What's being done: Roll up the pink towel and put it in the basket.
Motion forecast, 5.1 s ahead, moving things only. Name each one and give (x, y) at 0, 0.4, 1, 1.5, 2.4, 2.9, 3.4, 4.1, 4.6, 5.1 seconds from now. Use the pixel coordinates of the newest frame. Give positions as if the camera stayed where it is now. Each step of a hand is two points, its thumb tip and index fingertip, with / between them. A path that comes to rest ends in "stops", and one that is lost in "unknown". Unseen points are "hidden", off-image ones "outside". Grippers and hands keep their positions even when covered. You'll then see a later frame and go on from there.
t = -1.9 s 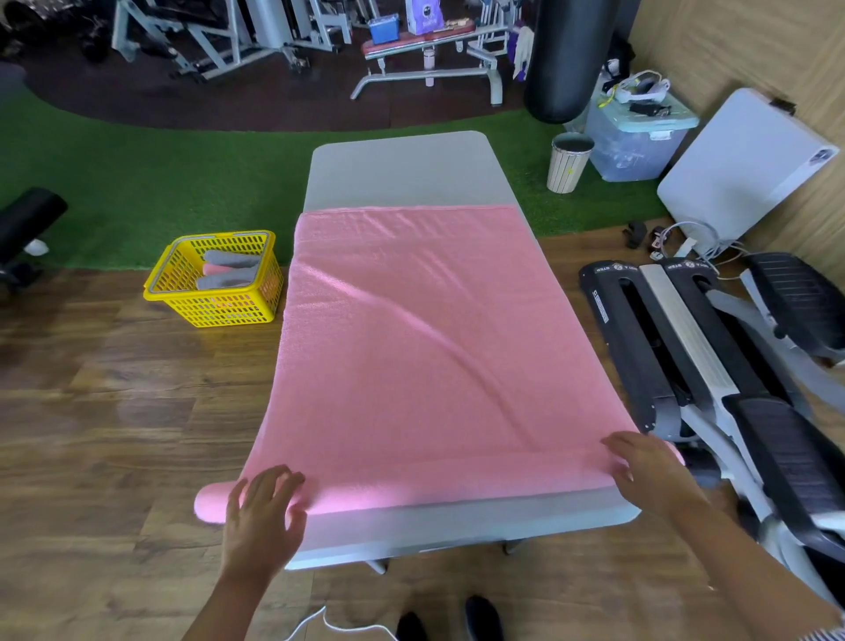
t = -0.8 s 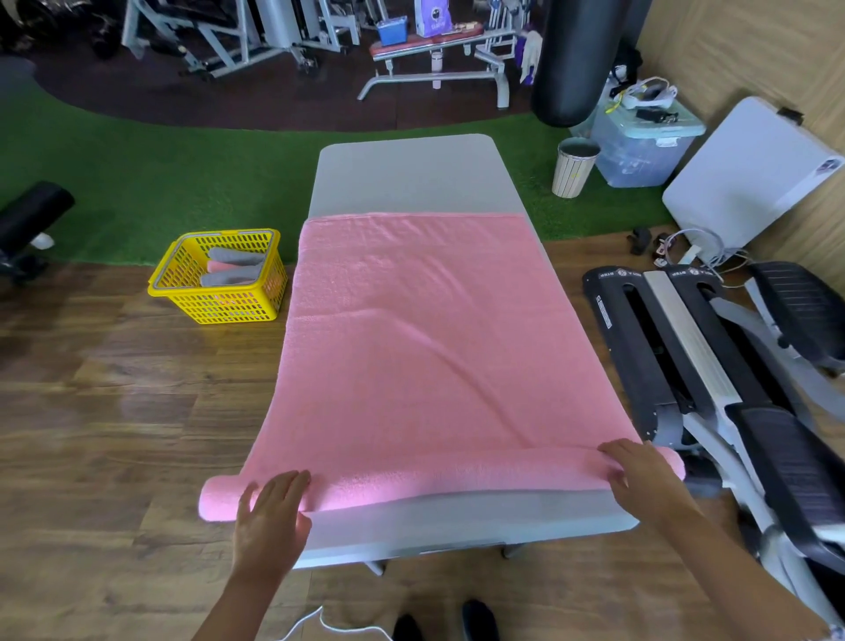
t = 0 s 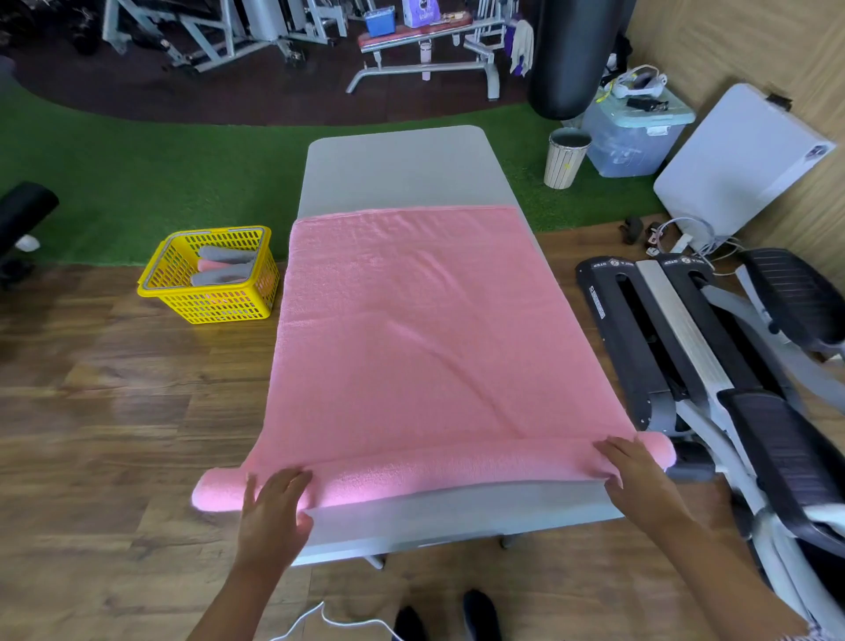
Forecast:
large pink towel: (426, 361) (424, 364) (423, 364) (426, 368) (427, 366) (426, 373) (439, 370) (425, 374) stops
left hand: (298, 527)/(304, 489) (296, 507)/(302, 479) (303, 504)/(306, 475) (304, 513)/(307, 480) (293, 510)/(300, 475) (294, 506)/(290, 477) (296, 525)/(306, 474) (289, 510)/(300, 478) (290, 513)/(305, 482) (303, 520)/(296, 487)
right hand: (617, 480)/(600, 451) (610, 469)/(587, 445) (599, 467)/(585, 446) (601, 470)/(590, 447) (598, 449)/(584, 439) (607, 465)/(586, 446) (643, 475)/(625, 454) (624, 481)/(604, 455) (601, 476)/(581, 455) (616, 493)/(599, 451)

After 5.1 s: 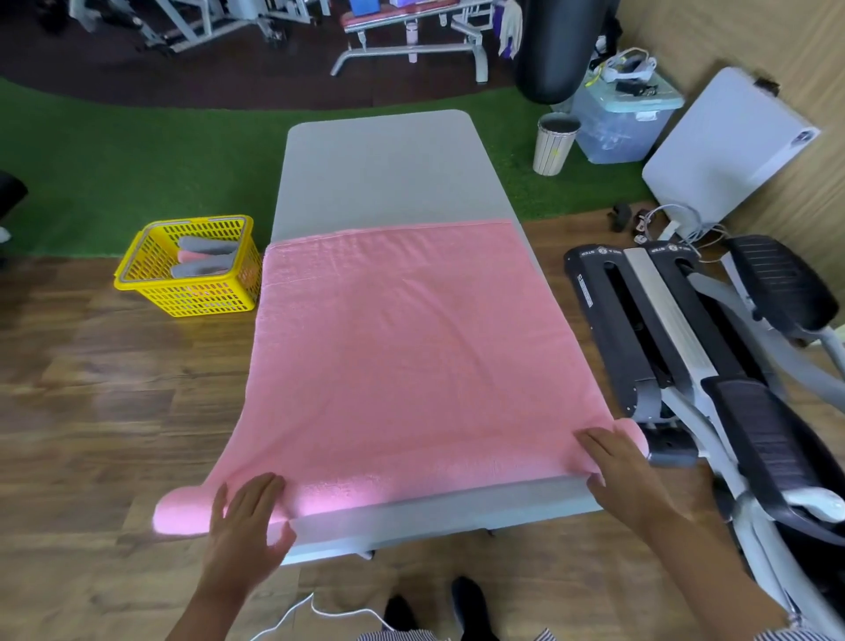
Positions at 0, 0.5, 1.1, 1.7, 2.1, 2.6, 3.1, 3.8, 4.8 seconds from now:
large pink towel: (407, 373) (413, 377) (414, 381) (415, 386) (417, 389) (416, 391) (418, 389) (415, 401) (414, 395)
left hand: (282, 521)/(276, 487) (288, 519)/(282, 482) (273, 515)/(271, 485) (269, 510)/(277, 486) (273, 506)/(279, 479) (293, 514)/(298, 483) (293, 516)/(295, 478) (328, 501)/(343, 478) (292, 499)/(287, 478)
right hand: (600, 486)/(583, 444) (611, 478)/(590, 444) (611, 452)/(601, 435) (622, 473)/(597, 458) (620, 460)/(593, 430) (597, 479)/(584, 447) (580, 481)/(568, 444) (531, 455)/(517, 443) (553, 462)/(560, 419)

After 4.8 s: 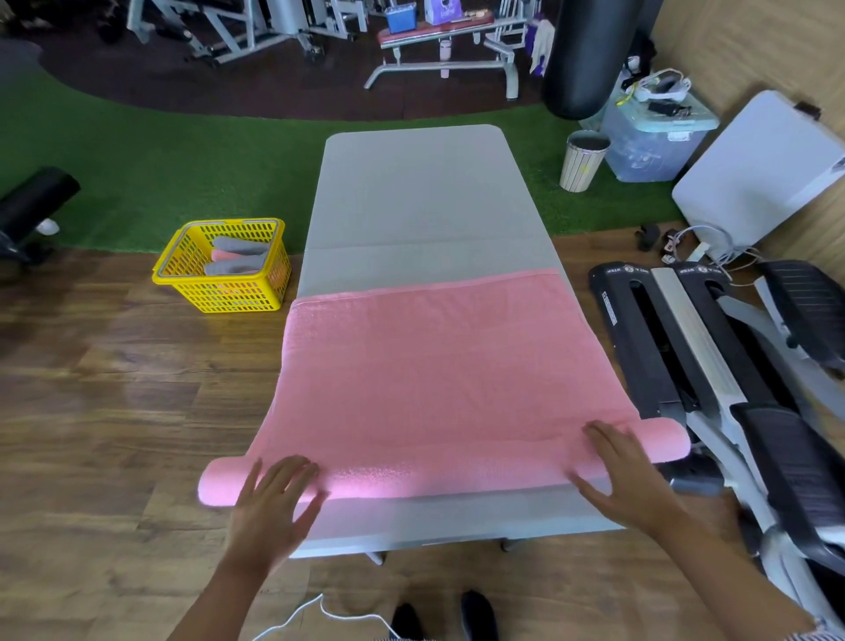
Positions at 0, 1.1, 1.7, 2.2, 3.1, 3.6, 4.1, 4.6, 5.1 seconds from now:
large pink towel: (441, 399) (442, 413) (441, 415) (460, 425) (452, 439) stops
left hand: (319, 493)/(314, 472) (297, 519)/(308, 475) (304, 501)/(306, 468) (330, 514)/(347, 468) (323, 527)/(328, 482) (313, 530)/(322, 476) (314, 494)/(315, 466) (312, 513)/(316, 482) (316, 494)/(315, 462)
right hand: (577, 476)/(586, 434) (620, 498)/(602, 453) (602, 479)/(586, 440) (626, 478)/(616, 449) (627, 511)/(611, 483) (617, 502)/(601, 452) (610, 466)/(600, 435) (607, 474)/(596, 438) (600, 473)/(590, 441)

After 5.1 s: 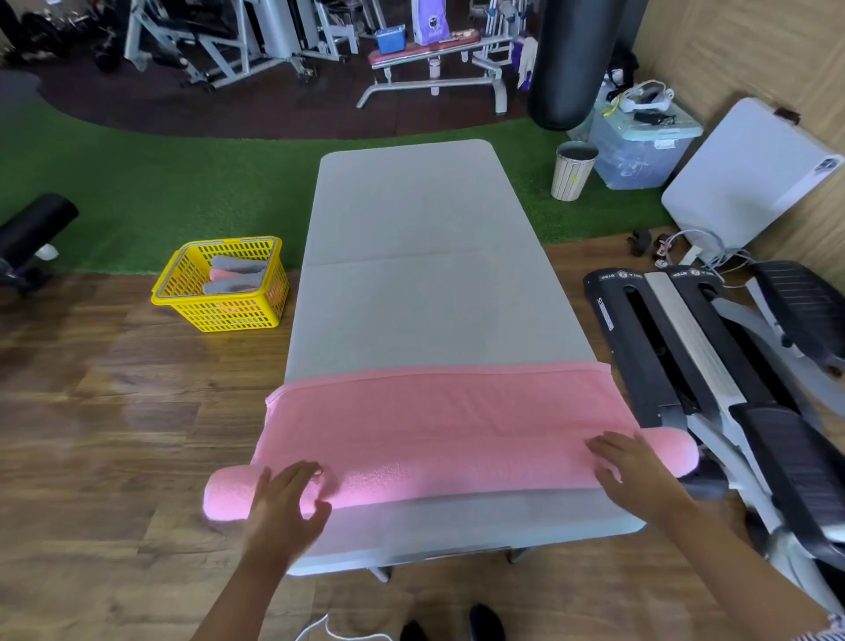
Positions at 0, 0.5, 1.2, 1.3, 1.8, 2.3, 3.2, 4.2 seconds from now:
large pink towel: (449, 448) (452, 466) (448, 474) (447, 463) (447, 457) (446, 446) (439, 413) (408, 455)
left hand: (319, 507)/(317, 476) (317, 496)/(318, 473) (323, 503)/(328, 480) (320, 496)/(328, 475) (322, 500)/(326, 476) (320, 484)/(327, 464) (316, 479)/(326, 423) (299, 445)/(326, 404)
right hand: (601, 477)/(589, 445) (603, 468)/(588, 439) (604, 464)/(586, 432) (608, 456)/(587, 427) (603, 465)/(581, 431) (592, 449)/(572, 425) (543, 401)/(532, 379) (445, 370)/(442, 373)

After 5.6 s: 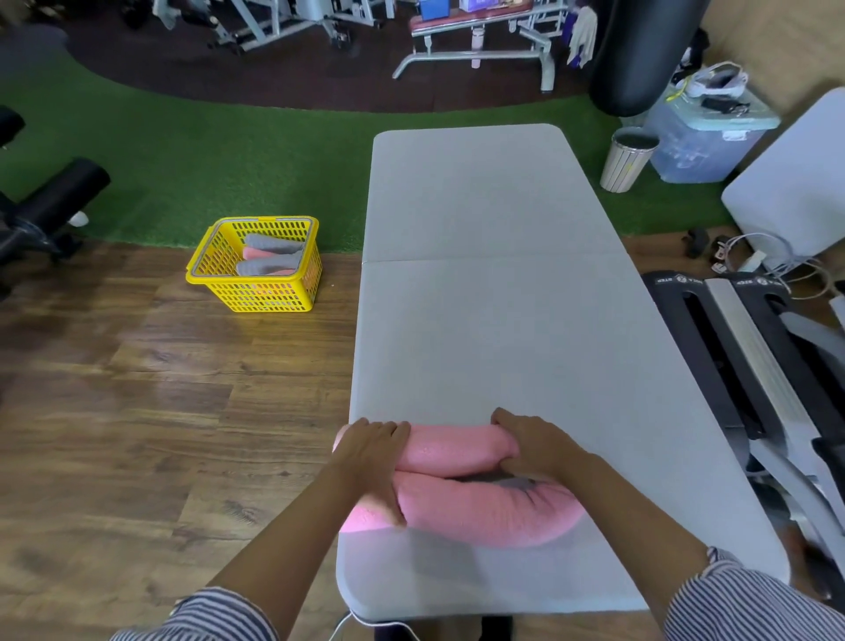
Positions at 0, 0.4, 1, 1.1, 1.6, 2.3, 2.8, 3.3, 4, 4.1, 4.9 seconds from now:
large pink towel: (459, 486) (458, 490) (468, 495) (467, 496) (478, 503) (476, 492) (471, 485) (272, 496) (159, 408) (156, 364) (164, 228)
left hand: (408, 516)/(404, 435) (402, 515)/(403, 436) (409, 551)/(417, 437) (413, 555)/(414, 445) (405, 574)/(405, 455) (431, 543)/(427, 449) (429, 529)/(429, 437) (239, 544)/(225, 455) (121, 436)/(121, 364) (125, 399)/(123, 332) (123, 252)/(144, 228)
right hand: (499, 460)/(498, 434) (498, 435)/(503, 449) (534, 431)/(536, 442) (539, 431)/(545, 438) (556, 466)/(563, 445) (542, 537)/(520, 440) (520, 505)/(495, 429) (331, 527)/(335, 456) (190, 429)/(217, 377) (183, 391)/(213, 346) (168, 237)/(202, 228)

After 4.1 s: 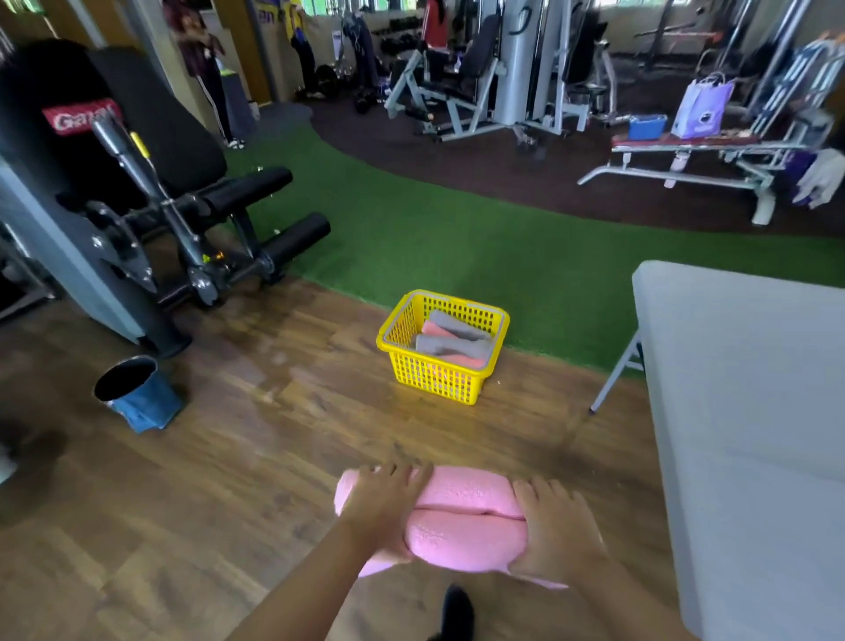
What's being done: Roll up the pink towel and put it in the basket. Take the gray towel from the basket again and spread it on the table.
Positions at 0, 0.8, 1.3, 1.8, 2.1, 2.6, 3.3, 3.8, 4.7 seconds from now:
large pink towel: (462, 519) (429, 318) (444, 309) (445, 331) (448, 327) (457, 317) stops
left hand: (418, 551)/(430, 461) (391, 335)/(404, 310) (415, 320)/(428, 301) (430, 336)/(435, 311) (431, 331)/(438, 307) (442, 324)/(446, 304) (440, 336)/(444, 315) (433, 335)/(447, 310) (424, 338)/(433, 322)
right hand: (511, 589)/(520, 513) (443, 335)/(463, 327) (453, 324)/(470, 311) (458, 346)/(466, 322) (459, 341)/(469, 319) (465, 328)/(473, 313) (460, 340)/(463, 318) (457, 338)/(460, 317) (424, 353)/(425, 352)

